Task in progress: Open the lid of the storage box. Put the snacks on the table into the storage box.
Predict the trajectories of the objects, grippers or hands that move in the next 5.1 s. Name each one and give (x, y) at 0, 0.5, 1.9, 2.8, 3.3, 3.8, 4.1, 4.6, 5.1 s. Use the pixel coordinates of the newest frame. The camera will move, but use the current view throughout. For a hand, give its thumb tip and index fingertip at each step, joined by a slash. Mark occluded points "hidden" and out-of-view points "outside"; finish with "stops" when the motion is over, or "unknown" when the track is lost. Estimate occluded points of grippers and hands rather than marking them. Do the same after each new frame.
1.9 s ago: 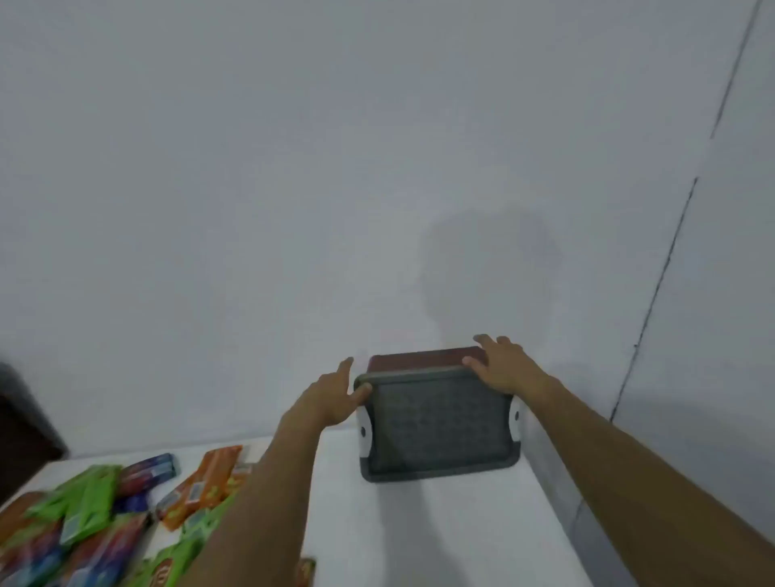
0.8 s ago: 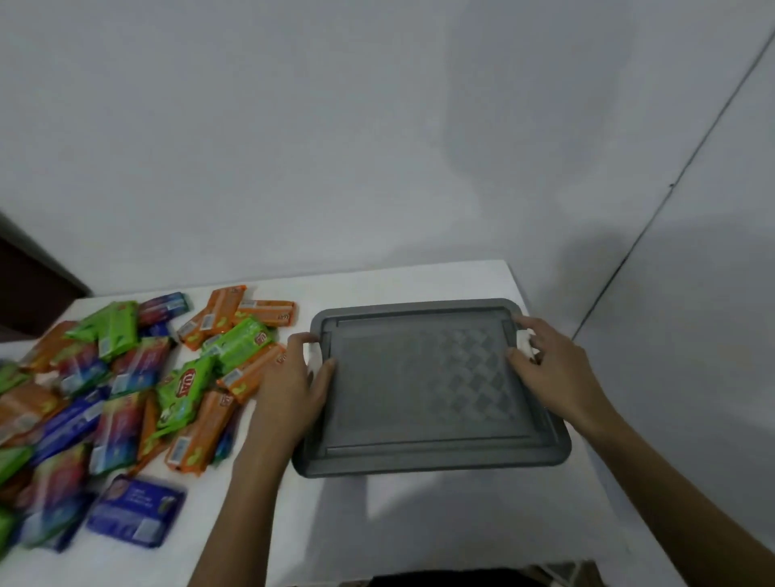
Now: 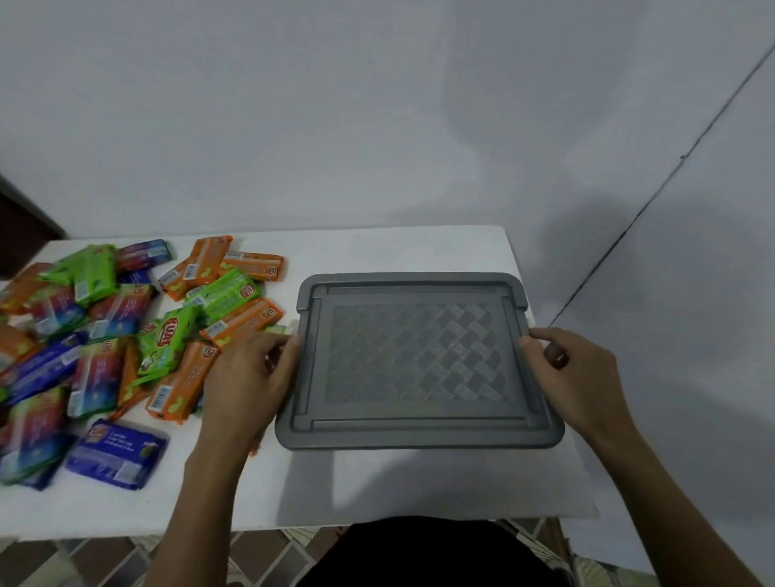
grey plastic box lid: (417, 361) (412, 275) (405, 183) stops
orange snack packet: (242, 321) (242, 321) (242, 321) (242, 321) (220, 330) (244, 295) (280, 268) (342, 384) (343, 395)
green snack packet: (167, 343) (167, 343) (167, 343) (167, 343) (171, 334) (173, 325) (188, 289) (288, 315) (311, 317)
left hand: (292, 335)/(295, 341) (266, 283)/(270, 271) (333, 242)/(332, 240) (255, 346)/(263, 326) (181, 335)/(163, 319) (192, 333)/(174, 290) (163, 272)/(145, 253) (255, 303)/(265, 281) (287, 329)/(280, 282)
right hand: (529, 336)/(525, 332) (567, 263)/(555, 254) (468, 235)/(464, 226) (436, 309)/(426, 289) (230, 347)/(207, 313) (252, 306)/(242, 272) (292, 274)/(287, 255) (356, 391)/(344, 376) (379, 345)/(374, 345)

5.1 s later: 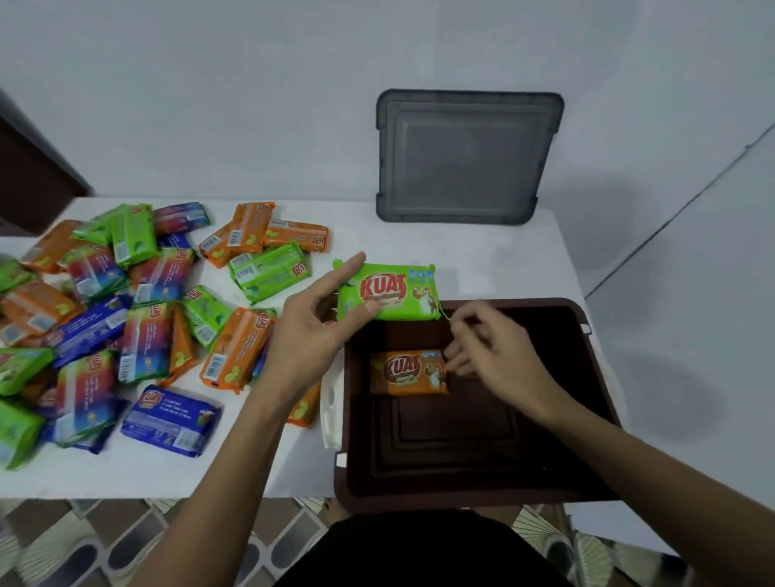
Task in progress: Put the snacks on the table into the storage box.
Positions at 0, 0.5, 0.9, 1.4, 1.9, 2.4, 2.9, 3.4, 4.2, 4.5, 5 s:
green snack packet: (387, 292) (486, 364) (463, 370) (485, 370) (485, 370) (485, 370) (485, 370) (485, 370) hidden hidden hidden
orange snack packet: (237, 349) (237, 349) (237, 349) (220, 348) (236, 324) (436, 331) (404, 370) (412, 372) stops
rainbow snack packet: (145, 343) (145, 343) (145, 343) (155, 330) (136, 302) (318, 297) (352, 315) (441, 324) (461, 374) stops
left hand: (374, 303)/(362, 254) (351, 317)/(354, 295) (339, 319)/(351, 300) (167, 328)/(139, 308) (162, 309)/(138, 253) (295, 317)/(288, 276) (334, 327)/(327, 286) (421, 338)/(420, 284) (335, 337)/(347, 314) (179, 353)/(189, 338) (182, 316)/(148, 298)
right hand: (455, 325)/(450, 325) (508, 373)/(497, 369) (473, 369)/(474, 347) (208, 388)/(195, 331) (241, 318)/(212, 291) (476, 334)/(453, 337) (432, 379)/(417, 362) (476, 336)/(473, 312) (459, 354)/(468, 336) (256, 353)/(258, 320) (206, 384)/(213, 363)

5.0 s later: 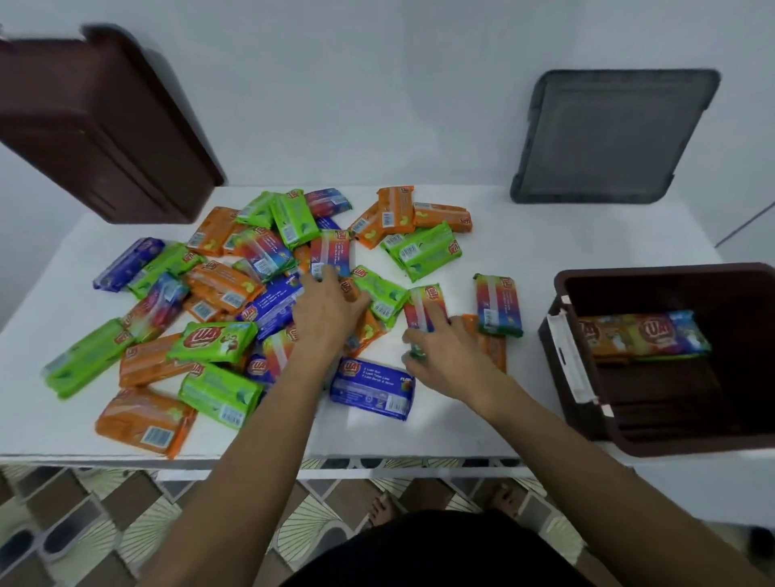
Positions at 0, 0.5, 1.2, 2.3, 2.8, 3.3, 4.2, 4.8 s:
rainbow snack packet: (425, 315) (520, 289) (602, 330) (599, 331) (599, 331) (599, 331) (599, 331) hidden
orange snack packet: (357, 317) (430, 269) (580, 280) (672, 331) (680, 330) stops
green snack packet: (424, 251) (424, 251) (424, 251) (424, 251) (424, 251) (418, 246) (665, 280) (614, 326)
green snack packet: (380, 294) (380, 294) (380, 294) (380, 294) (380, 294) (384, 290) (538, 253) (586, 273)
left hand: (371, 290)/(332, 275) (431, 269)/(416, 231) (556, 297)/(538, 254) (590, 307)/(582, 289) (409, 296)/(393, 278) (413, 312)/(371, 269) (509, 242)/(513, 223) (561, 256)/(559, 259)
right hand: (408, 352)/(404, 333) (554, 285)/(537, 264) (639, 335)/(619, 321) (689, 323)/(681, 307) (494, 245)/(484, 219) (409, 279)/(417, 235) (708, 282)/(687, 263) (656, 314)/(642, 293)

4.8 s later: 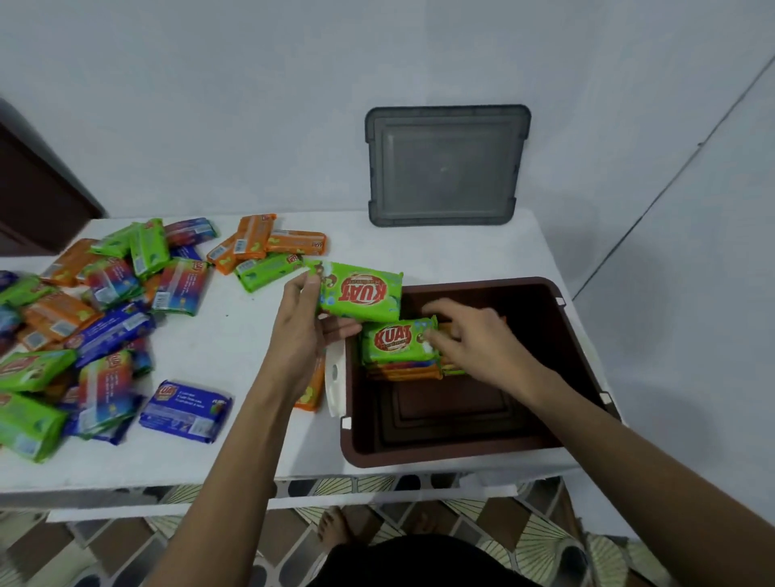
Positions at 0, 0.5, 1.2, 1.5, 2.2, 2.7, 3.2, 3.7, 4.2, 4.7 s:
green snack packet: (360, 292) (444, 313) (468, 339) (478, 336) (478, 336) (478, 336) (478, 336) (478, 336) (478, 336) hidden
orange snack packet: (297, 242) (297, 242) (297, 242) (297, 242) (287, 244) (319, 224) (412, 292) (395, 333) (403, 335) (403, 335)
rainbow snack packet: (180, 286) (180, 286) (180, 286) (180, 286) (187, 278) (217, 251) (321, 272) (343, 281) (456, 293) (466, 330)
left hand: (316, 277)/(329, 279) (369, 253)/(384, 255) (353, 308)/(362, 301) (300, 307)/(313, 301) (201, 287)/(168, 271) (228, 257)/(200, 221) (320, 291)/(294, 263) (338, 296)/(315, 266) (402, 317)/(396, 276) (354, 311)/(363, 303)
right hand: (427, 329)/(422, 309) (450, 328)/(444, 275) (494, 338)/(489, 317) (382, 280)/(386, 266) (295, 257)/(294, 236) (307, 244)/(311, 198) (443, 299)/(418, 277) (426, 340)/(414, 323) (489, 294)/(482, 288) (490, 328)/(495, 315)

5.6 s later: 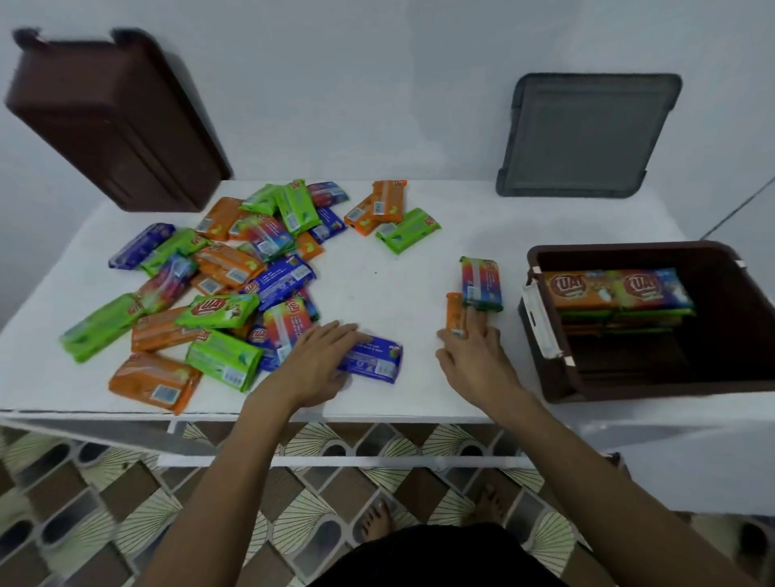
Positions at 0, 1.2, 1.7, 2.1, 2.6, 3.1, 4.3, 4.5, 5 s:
orange snack packet: (461, 317) (610, 336) (584, 351) (588, 355) (588, 355) (588, 355) (588, 355) hidden hidden
blue snack packet: (367, 357) (577, 266) (592, 268) (691, 285) (656, 346) (647, 352) stops
rainbow snack packet: (482, 283) (482, 283) (482, 283) (482, 283) (482, 283) (482, 283) (459, 267) (523, 249) (622, 339)
rainbow snack packet: (288, 328) (288, 328) (288, 328) (288, 328) (288, 328) (288, 328) (350, 285) (421, 259) (559, 265)
left hand: (350, 371)/(368, 331) (561, 273)/(541, 250) (576, 273)/(561, 248) (672, 289)/(653, 257) (581, 301)/(575, 287) (554, 301)/(559, 292) (365, 287)/(348, 241) (432, 260)/(415, 208) (550, 271)/(535, 235)
right hand: (442, 348)/(441, 332) (634, 339)/(612, 327) (616, 353)/(590, 339) (729, 287)/(701, 271) (674, 350)/(665, 340) (638, 295)/(631, 293) (453, 277)/(455, 246) (535, 256)/(536, 225) (648, 337)/(628, 332)

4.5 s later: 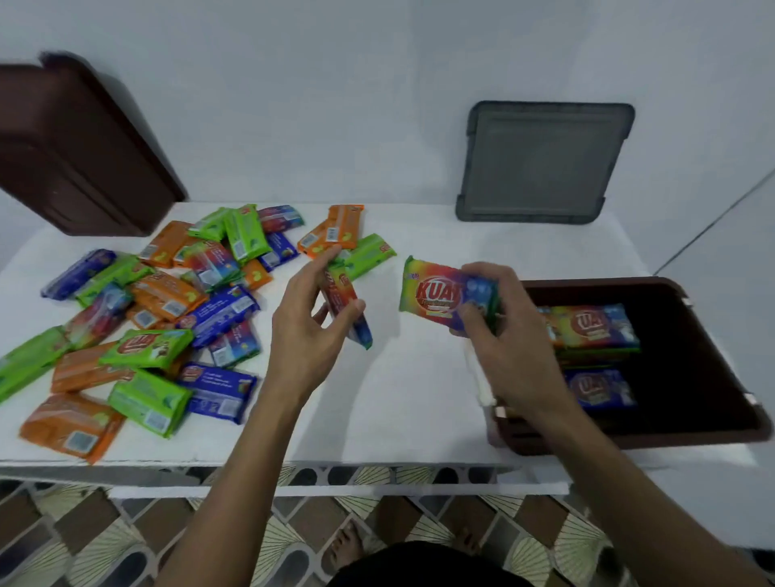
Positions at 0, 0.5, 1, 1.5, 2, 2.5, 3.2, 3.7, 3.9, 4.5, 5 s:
rainbow snack packet: (448, 295) (561, 386) (530, 389) (530, 389) (530, 389) (530, 389) (530, 389) (530, 389) (530, 389) hidden hidden
rainbow snack packet: (346, 303) (497, 307) (520, 306) (619, 355) (587, 383) stops
green snack packet: (364, 255) (364, 255) (364, 255) (364, 255) (364, 255) (364, 255) (351, 264) (431, 216) (512, 240) (567, 387) (573, 390)
blue snack packet: (219, 315) (219, 315) (219, 315) (219, 315) (219, 315) (219, 315) (237, 303) (332, 287) (403, 276) (517, 315) (565, 324)
left hand: (360, 302)/(340, 249) (486, 313)/(471, 275) (511, 319)/(489, 273) (554, 338)/(542, 314) (505, 336)/(503, 325) (403, 312)/(418, 305) (252, 313)/(243, 280) (319, 249)/(330, 259) (412, 283)/(398, 247) (501, 317)/(492, 287) (540, 318)/(538, 293)
right hand: (461, 303)/(461, 271) (586, 385)/(566, 379) (571, 355)/(560, 359) (667, 354)/(649, 342) (615, 383)/(614, 378) (498, 267)/(488, 263) (341, 278)/(358, 234) (456, 202)/(445, 185) (545, 226)/(533, 199) (568, 385)/(548, 377) (604, 322)/(603, 310)

